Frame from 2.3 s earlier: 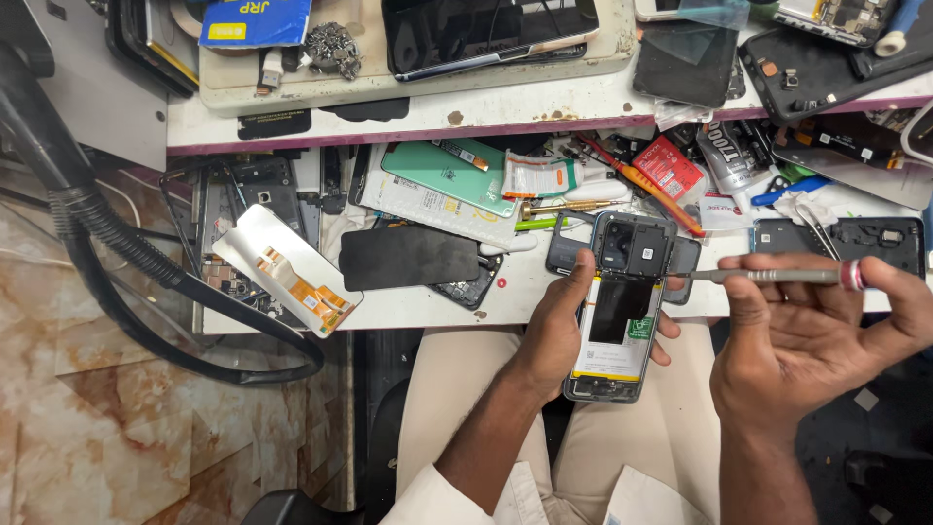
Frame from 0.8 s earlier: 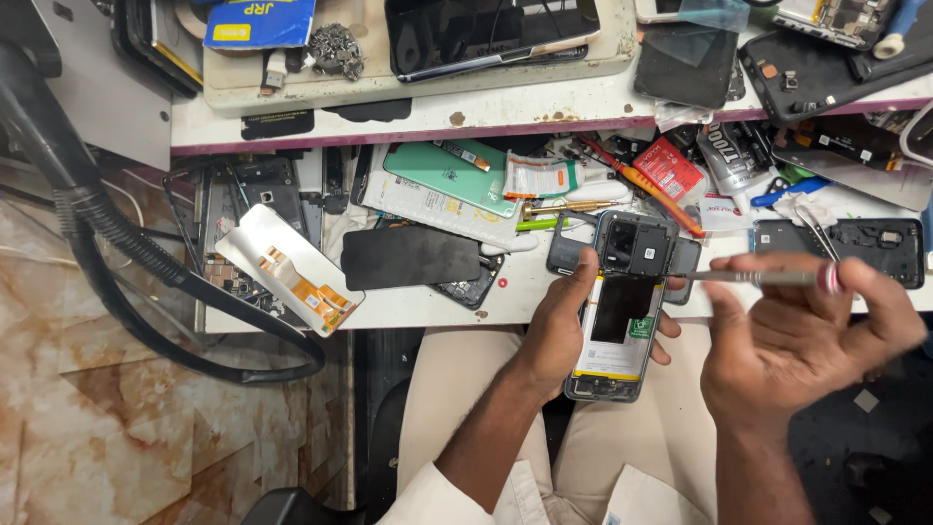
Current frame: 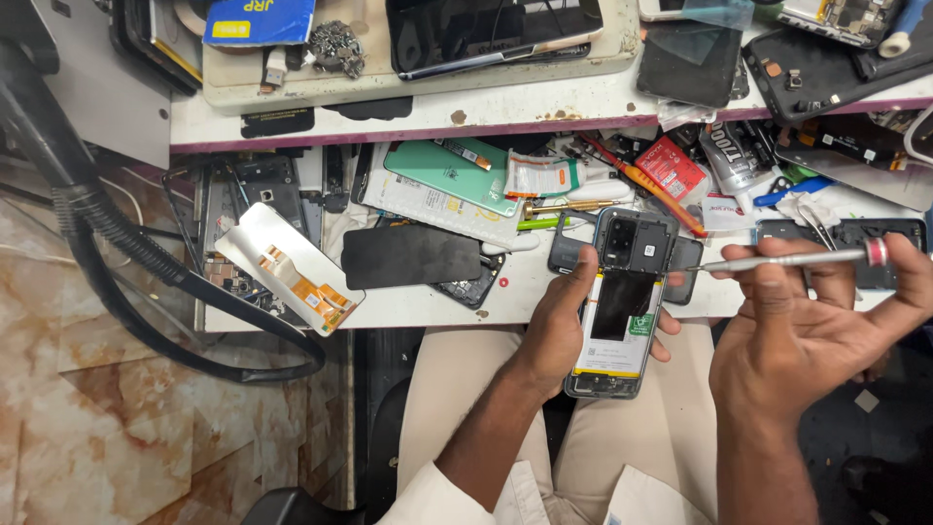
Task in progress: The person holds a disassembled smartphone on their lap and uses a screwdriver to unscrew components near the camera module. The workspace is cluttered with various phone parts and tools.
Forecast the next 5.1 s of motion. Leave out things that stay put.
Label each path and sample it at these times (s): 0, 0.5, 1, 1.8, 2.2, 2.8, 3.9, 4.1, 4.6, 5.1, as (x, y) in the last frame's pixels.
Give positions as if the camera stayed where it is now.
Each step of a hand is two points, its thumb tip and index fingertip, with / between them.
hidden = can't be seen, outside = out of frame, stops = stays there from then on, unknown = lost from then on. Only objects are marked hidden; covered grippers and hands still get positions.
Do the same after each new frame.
disassembled smartphone with exposed battery: (621, 305) (628, 233) (624, 256) (598, 269) (617, 308) (621, 310) (622, 307) (626, 307) (631, 313) (636, 315)
silver screwdriver with red cap: (792, 261) (799, 261) (823, 270) (824, 258) (764, 272) (765, 273) (748, 283) (755, 277) (765, 287) (773, 289)
left hand: (579, 247)/(662, 260) (626, 247)/(628, 219) (670, 273)/(625, 211) (560, 219)/(629, 222) (569, 254)/(656, 270) (575, 255)/(662, 270) (566, 255)/(661, 268) (571, 248)/(670, 274) (575, 253)/(676, 279) (582, 257)/(678, 273)
right hand: (760, 263)/(874, 253) (768, 272)/(872, 262) (808, 276)/(903, 272) (797, 267)/(907, 256) (735, 283)/(837, 275) (736, 286)/(832, 277) (716, 277)/(811, 289) (717, 284)/(822, 287) (714, 289)/(830, 297) (727, 299)/(839, 301)

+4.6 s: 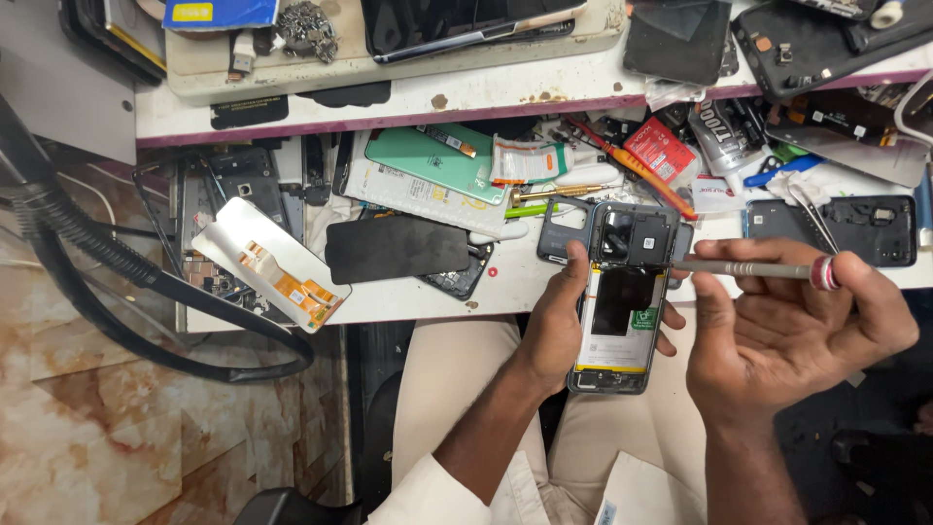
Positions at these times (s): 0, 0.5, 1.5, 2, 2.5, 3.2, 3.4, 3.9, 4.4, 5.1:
disassembled smartphone with exposed battery: (622, 299) (628, 300) (633, 303) (631, 302) (633, 305) (617, 279) (619, 289) (623, 297) stops
silver screwdriver with red cap: (757, 268) (764, 270) (774, 278) (769, 275) (766, 282) (758, 230) (751, 236) (750, 249) stops
left hand: (565, 240)/(667, 262) (572, 243)/(669, 256) (579, 242)/(676, 268) (579, 240)/(679, 269) (582, 239)/(679, 279) (561, 221)/(657, 223) (565, 227)/(658, 252) (567, 237)/(665, 252) stops
right hand: (705, 272)/(821, 276) (718, 281)/(831, 281) (730, 283)/(855, 288) (723, 287)/(847, 289) (727, 291)/(845, 294) (720, 248)/(824, 231) (700, 252)/(819, 232) (715, 264)/(810, 252) (722, 271)/(820, 257) (696, 270)/(814, 260)

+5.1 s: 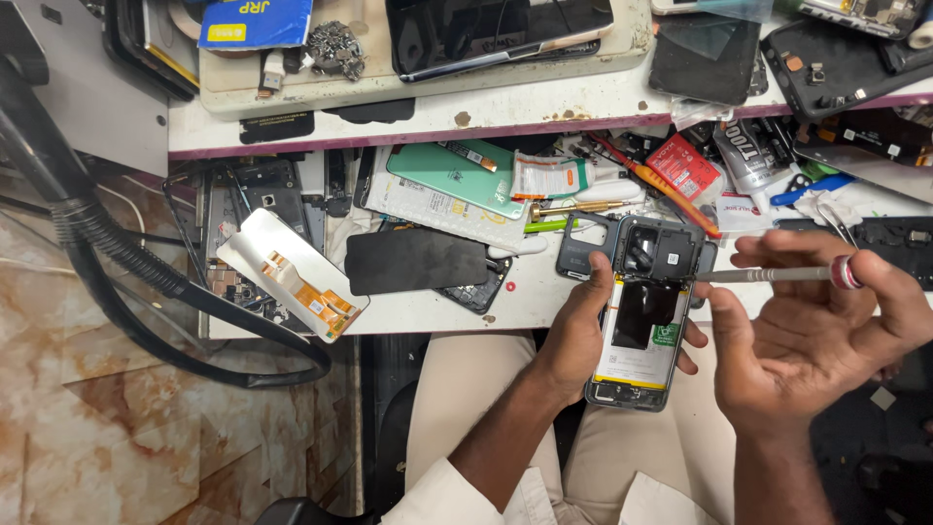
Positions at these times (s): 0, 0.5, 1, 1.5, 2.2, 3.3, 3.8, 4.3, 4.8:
right hand: (719, 289)/(845, 284) (728, 290)/(836, 278) (728, 284)/(827, 271) (701, 291)/(836, 272) (727, 289)/(837, 269) (713, 298)/(842, 281) (729, 288)/(839, 262) (720, 285)/(845, 278) (718, 288)/(824, 273)

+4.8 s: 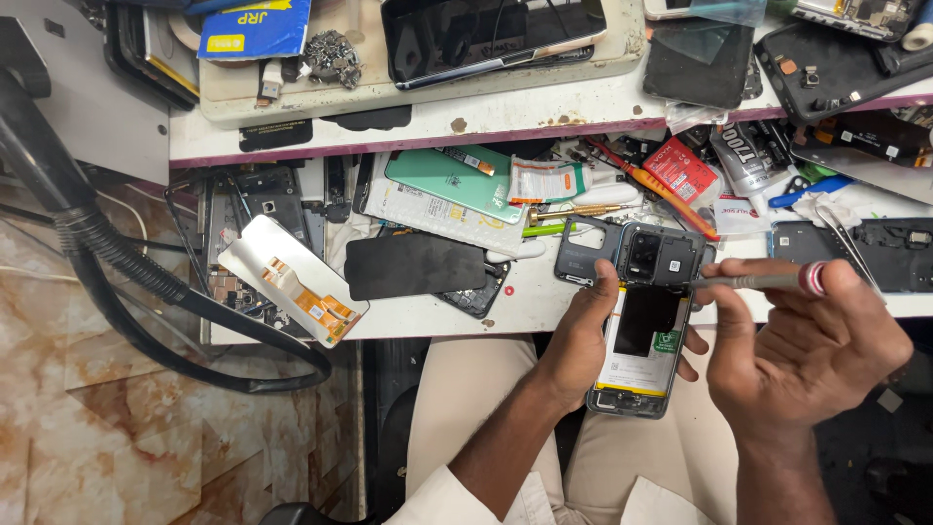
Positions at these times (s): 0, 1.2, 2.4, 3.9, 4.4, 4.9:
silver screwdriver with red cap: (760, 281) (772, 280) (810, 264) hidden hidden hidden
right hand: (717, 290)/(822, 276) (722, 289)/(834, 282) (763, 286)/(900, 263) unknown

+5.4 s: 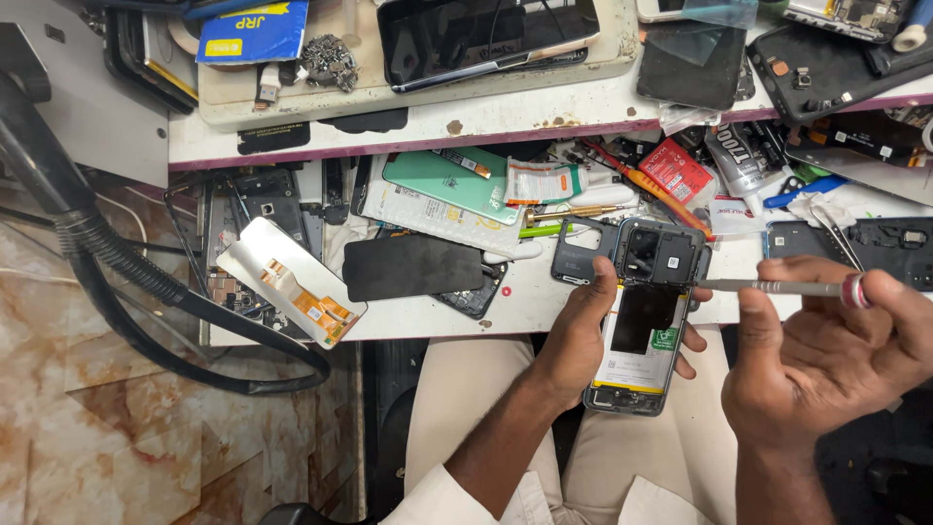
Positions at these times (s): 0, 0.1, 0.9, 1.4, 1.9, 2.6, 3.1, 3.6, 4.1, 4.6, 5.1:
silver screwdriver with red cap: hidden hidden (802, 284) (799, 286) (796, 288) (797, 282) (784, 287) (772, 294) (784, 286) (780, 289) (802, 268)

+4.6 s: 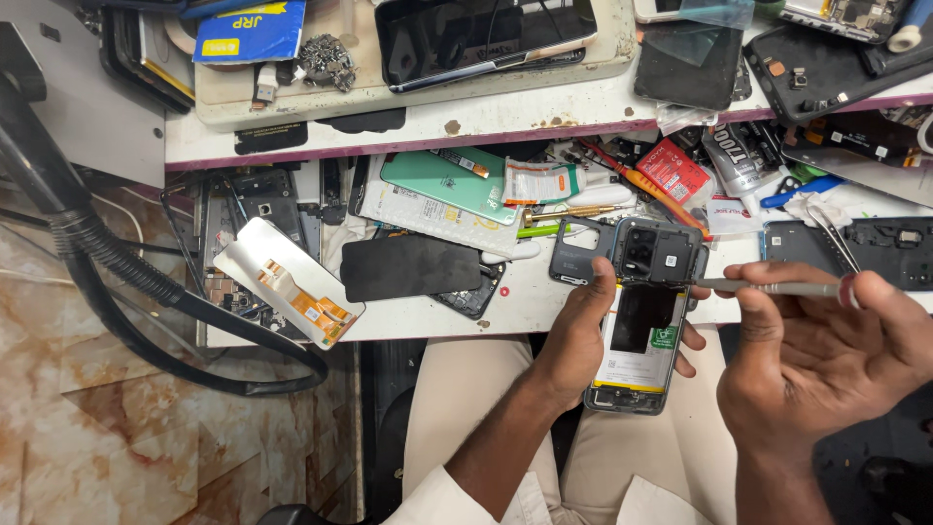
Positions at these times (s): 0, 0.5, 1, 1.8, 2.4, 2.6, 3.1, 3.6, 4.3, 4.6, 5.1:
silver screwdriver with red cap: (777, 289) (798, 268) (795, 274) (769, 296) (773, 288) (772, 290) (770, 291) (770, 289) (770, 293) (788, 295) (785, 292)
right hand: (755, 303)/(843, 302) (776, 275)/(888, 257) (767, 289)/(874, 273) (737, 296)/(851, 304) (763, 303)/(849, 296) (762, 307)/(848, 294) (747, 306)/(851, 293) (743, 298)/(845, 290) (730, 305)/(834, 298) (763, 310)/(877, 305) (759, 308)/(866, 303)

